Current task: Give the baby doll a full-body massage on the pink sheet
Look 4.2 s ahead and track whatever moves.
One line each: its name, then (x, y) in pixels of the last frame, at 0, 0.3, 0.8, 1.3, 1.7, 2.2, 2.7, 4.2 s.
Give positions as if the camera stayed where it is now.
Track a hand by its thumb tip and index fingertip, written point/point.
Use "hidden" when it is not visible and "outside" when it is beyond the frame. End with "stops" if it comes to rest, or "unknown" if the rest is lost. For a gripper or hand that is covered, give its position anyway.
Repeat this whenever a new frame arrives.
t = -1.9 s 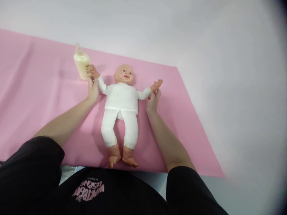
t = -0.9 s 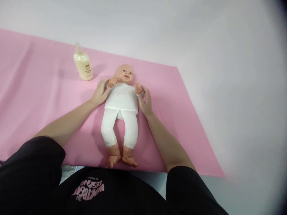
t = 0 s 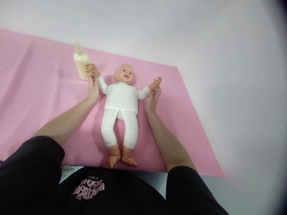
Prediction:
left hand: (97, 77)/(97, 74) (114, 90)/(115, 82) (101, 80)/(100, 73) unknown
right hand: (149, 91)/(156, 83) (136, 95)/(136, 87) (149, 92)/(154, 82) (152, 91)/(160, 81) (142, 92)/(147, 80) (139, 92)/(142, 87) (139, 94)/(154, 81) unknown

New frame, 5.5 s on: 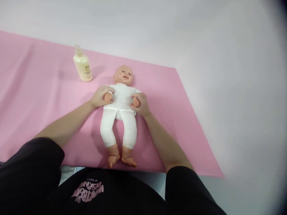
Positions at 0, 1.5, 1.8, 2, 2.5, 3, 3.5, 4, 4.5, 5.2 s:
left hand: (116, 101)/(113, 94) (109, 86)/(106, 81) (109, 87)/(106, 80) (110, 88)/(106, 78) (113, 95)/(112, 86) (115, 99)/(115, 93) (110, 87)/(106, 72) (110, 88)/(108, 79) (108, 89)/(108, 80) (114, 96)/(112, 87)
right hand: (129, 105)/(131, 97) (138, 93)/(141, 84) (137, 94)/(141, 85) (136, 94)/(145, 83) (133, 97)/(144, 83) (130, 102)/(130, 94) (137, 93)/(145, 80) (139, 92)/(145, 84) (138, 92)/(140, 87) (134, 99)/(143, 86)

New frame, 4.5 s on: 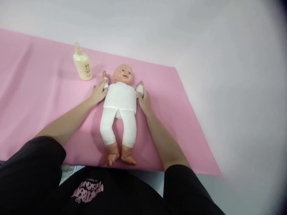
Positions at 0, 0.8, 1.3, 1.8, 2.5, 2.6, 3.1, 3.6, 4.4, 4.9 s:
left hand: (108, 88)/(107, 79) (114, 95)/(112, 86) (111, 90)/(107, 75) (109, 86)/(104, 74) (109, 87)/(105, 80) (109, 88)/(106, 81) (111, 88)/(102, 74) (115, 99)/(114, 93) (110, 88)/(103, 75) (109, 88)/(107, 80)
right hand: (138, 91)/(140, 86) (134, 98)/(143, 86) (136, 96)/(142, 83) unknown

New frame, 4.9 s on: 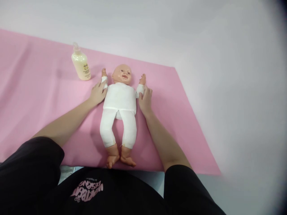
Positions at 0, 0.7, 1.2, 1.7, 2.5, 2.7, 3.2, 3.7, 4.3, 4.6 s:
left hand: (109, 88)/(107, 80) (107, 89)/(107, 79) (114, 96)/(112, 88) (114, 98)/(113, 89) (109, 87)/(105, 78) (108, 86)/(105, 81) (110, 88)/(102, 74) (115, 102)/(113, 93) (110, 89)/(104, 73) (109, 88)/(103, 77)
right hand: (140, 93)/(144, 85) (136, 93)/(142, 86) (131, 99)/(134, 93) (131, 100)/(133, 91) (138, 93)/(140, 85) (137, 92)/(141, 86) (136, 94)/(147, 83) (128, 103)/(131, 99) (137, 93)/(149, 82) (137, 92)/(143, 82)

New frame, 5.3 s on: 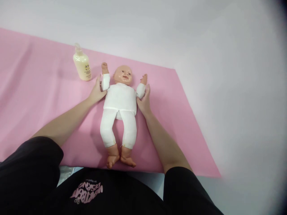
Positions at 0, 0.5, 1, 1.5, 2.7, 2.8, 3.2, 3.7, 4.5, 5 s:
left hand: (111, 90)/(102, 74) (114, 98)/(113, 88) (114, 98)/(113, 89) (110, 89)/(104, 75) (110, 89)/(104, 76) (110, 89)/(103, 74) (115, 99)/(113, 90) (115, 95)/(112, 83) (110, 89)/(107, 78) (109, 89)/(106, 79)
right hand: (135, 95)/(148, 83) (133, 100)/(146, 84) (132, 103)/(139, 87) (137, 94)/(144, 82) (138, 93)/(145, 83) (137, 94)/(148, 82) (132, 99)/(136, 91) (132, 99)/(136, 87) (140, 94)/(145, 81) (137, 93)/(142, 85)

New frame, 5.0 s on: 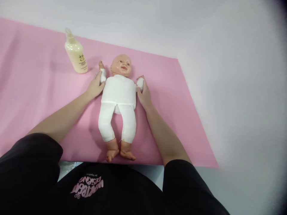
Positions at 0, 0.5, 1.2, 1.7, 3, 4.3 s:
left hand: (107, 82)/(103, 71) (111, 85)/(106, 68) (113, 89)/(109, 82) unknown
right hand: (136, 86)/(142, 77) (134, 88)/(146, 74) (132, 94)/(135, 91) (158, 82)/(162, 80) (134, 109)/(137, 102) (138, 143)/(126, 141)

